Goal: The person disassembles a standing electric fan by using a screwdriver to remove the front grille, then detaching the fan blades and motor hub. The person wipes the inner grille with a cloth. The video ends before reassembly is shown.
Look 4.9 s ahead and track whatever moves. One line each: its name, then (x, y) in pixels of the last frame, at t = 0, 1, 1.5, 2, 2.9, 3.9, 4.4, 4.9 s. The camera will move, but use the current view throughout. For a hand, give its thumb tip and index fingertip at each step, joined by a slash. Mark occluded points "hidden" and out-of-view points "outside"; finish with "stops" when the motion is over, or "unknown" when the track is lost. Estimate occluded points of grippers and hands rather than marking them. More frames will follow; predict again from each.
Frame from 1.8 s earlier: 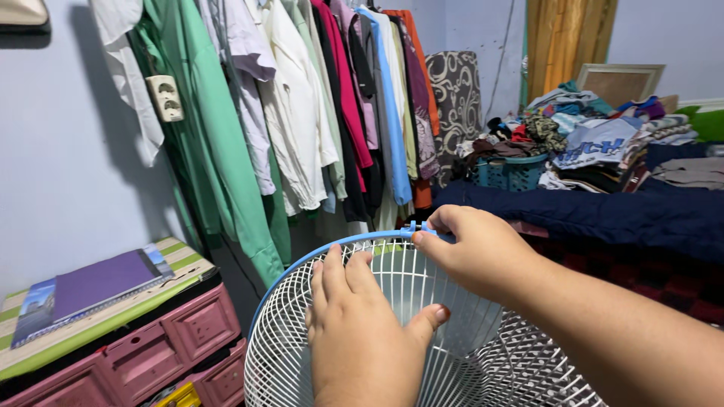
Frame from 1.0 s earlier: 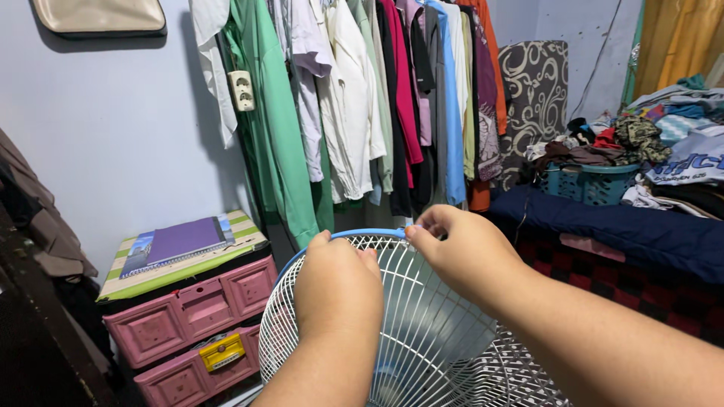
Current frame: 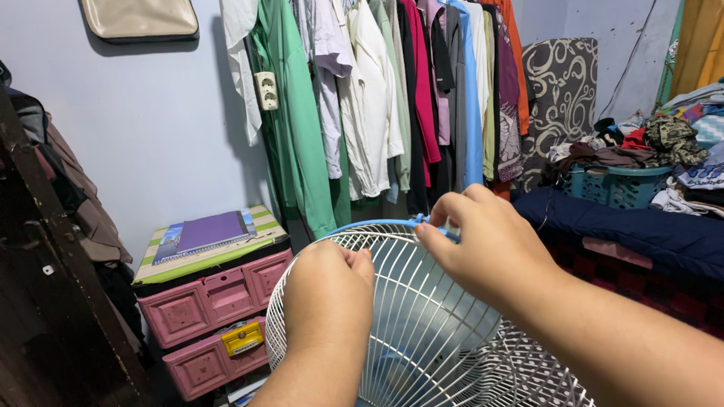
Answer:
white wire front fan grille with blue badge: (387, 348) (401, 391) (452, 340) (590, 111) (621, 268) (508, 294) (511, 303) (493, 294)
left hand: (366, 255)/(358, 275) (339, 248)/(324, 271) (390, 94)/(381, 66) (418, 166)/(423, 129) (414, 192)/(415, 194) (441, 192)/(431, 210) (423, 190)/(420, 203) (388, 208)/(381, 208)
right hand: (420, 234)/(440, 226) (407, 226)/(421, 275) (490, 147)/(492, 184) outside (661, 196)/(666, 211) (517, 324)/(518, 317) (542, 344)/(543, 334) (513, 214)/(518, 225)

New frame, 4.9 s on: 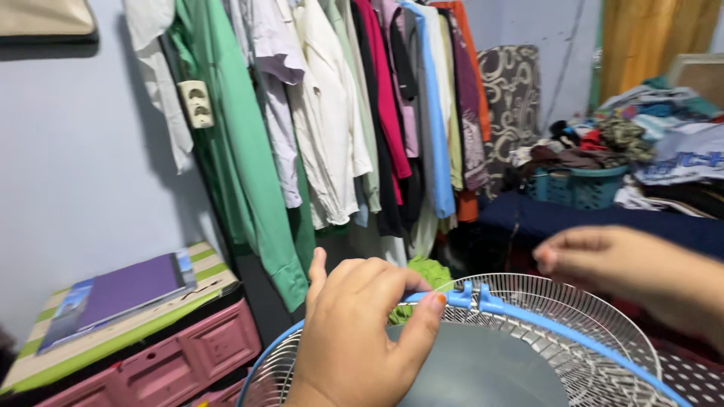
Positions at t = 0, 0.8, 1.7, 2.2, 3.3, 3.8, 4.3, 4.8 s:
blue plastic grille rim ring: (464, 396) outside outside outside outside outside outside outside
left hand: (437, 303)/(419, 297) (417, 309)/(414, 294) (430, 301)/(422, 287) (405, 343)/(392, 325) outside/(598, 351) outside outside outside
right hand: (550, 254)/(549, 264) (522, 329)/(537, 317) (649, 388)/(672, 377) outside unknown

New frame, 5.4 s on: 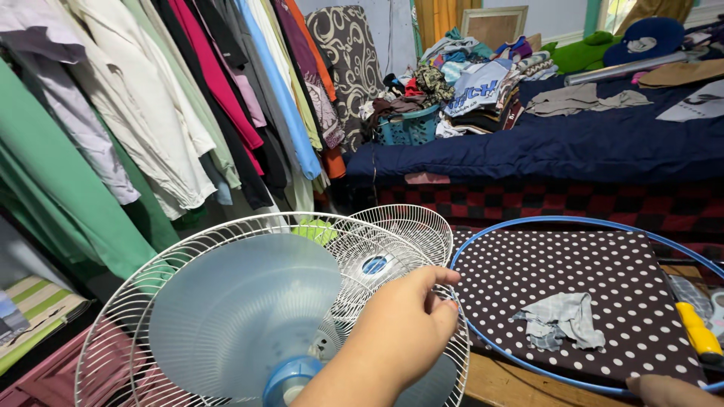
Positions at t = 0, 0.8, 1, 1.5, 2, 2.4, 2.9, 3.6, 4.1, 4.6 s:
blue plastic grille rim ring: (600, 305) (535, 300) stops
translucent blue three-blade fan propeller: (294, 379) (294, 379) (294, 379) (293, 366) (306, 366) (311, 362) (322, 353) stops
small white blade lock cap: (296, 395) (296, 395) (296, 395) (290, 374) (272, 384) (258, 396) (289, 391) (292, 381) (275, 390) (276, 386)
left hand: (450, 307)/(452, 282) (246, 370)/(244, 374) (256, 390)/(252, 331) (278, 367)/(266, 338) (286, 382)/(267, 381) (295, 377)/(274, 373) (305, 368)/(290, 363) (305, 368)/(296, 360) (302, 365)/(290, 359) (298, 363)/(288, 366)
right hand: (619, 361)/(621, 374) (351, 366)/(365, 370) (324, 396)/(335, 385) (322, 387)/(343, 373) (310, 383)/(335, 364) (302, 384)/(330, 367) (330, 384)/(343, 371) (318, 351)/(324, 382) (310, 372)/(343, 378) (306, 369)/(343, 376)

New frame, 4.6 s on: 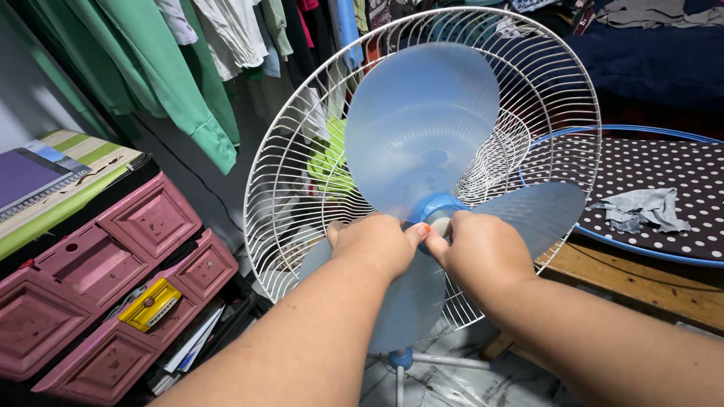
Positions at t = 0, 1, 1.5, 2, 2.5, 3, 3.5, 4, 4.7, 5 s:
small white blade lock cap: (441, 227) (444, 228) (438, 228) (438, 225) (435, 228) (437, 234) (438, 233) (452, 233) stops
left hand: (423, 226)/(395, 236) (424, 214)/(399, 239) (422, 212)/(393, 234) (423, 217)/(399, 238) (422, 211)/(398, 237) (425, 215)/(397, 238) (423, 215)/(397, 239) stops
right hand: (427, 233)/(459, 244) (438, 222)/(445, 261) (426, 227)/(459, 255) (440, 224)/(451, 255) (459, 223)/(442, 250) (469, 247)/(462, 243) (457, 243)/(449, 221) (470, 241)/(460, 221) (476, 252)/(462, 224) (473, 251)/(460, 216)

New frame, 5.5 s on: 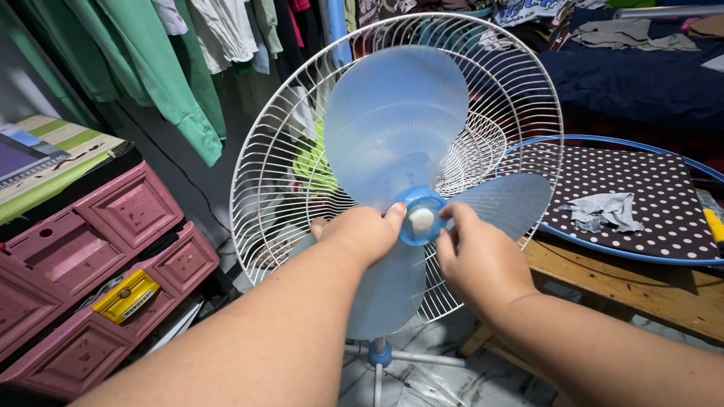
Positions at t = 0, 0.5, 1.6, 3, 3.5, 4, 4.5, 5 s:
small white blade lock cap: (421, 218) (418, 218) (424, 221) (421, 222) (454, 236) (569, 228) (619, 224) (625, 229)
left hand: (397, 207)/(378, 231) (395, 206)/(379, 226) (399, 207)/(376, 231) (396, 208)/(377, 230) (396, 209)/(379, 227) (382, 229)/(346, 226) (557, 227)/(561, 197) (552, 226)/(559, 201)
right hand: (438, 234)/(441, 214) (421, 233)/(431, 212) (417, 221)/(440, 231) (407, 226)/(427, 223) (453, 232)/(457, 247) (559, 229)/(573, 230) (623, 231)/(618, 216) (626, 242)/(620, 213)

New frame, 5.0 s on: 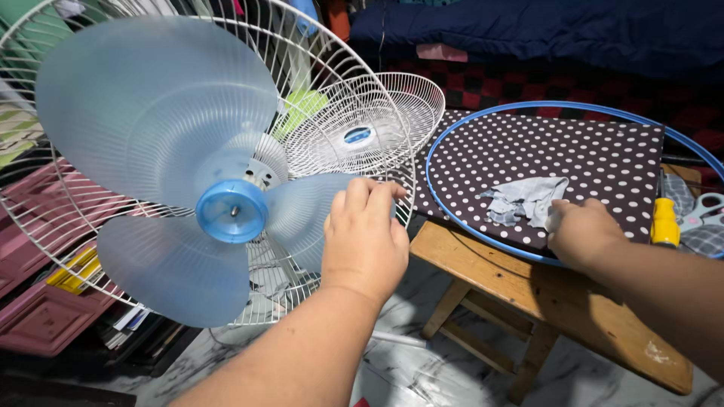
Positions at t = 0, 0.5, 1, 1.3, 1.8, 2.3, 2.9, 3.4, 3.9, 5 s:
translucent blue three-blade fan propeller: (233, 210) (233, 210) (233, 210) (230, 215) (238, 217) (239, 224) (239, 224) (246, 221) (371, 156) (536, 103)
left hand: (394, 223)/(400, 195) (278, 241)/(263, 231) (226, 231)/(195, 208) (236, 228)/(215, 230) (235, 233)/(229, 235) (237, 246)/(233, 238) (215, 280)/(239, 205) (207, 271)/(248, 201) (189, 148)/(206, 141) (269, 169)/(271, 152)
right hand: (554, 236)/(556, 202) (441, 200)/(447, 181) (249, 213)/(270, 150) (247, 226)/(275, 200) (250, 226)/(274, 198) (254, 220)/(274, 203) (258, 216)/(273, 201) (279, 214)/(284, 193) (388, 155)/(408, 152) (537, 144)/(540, 160)

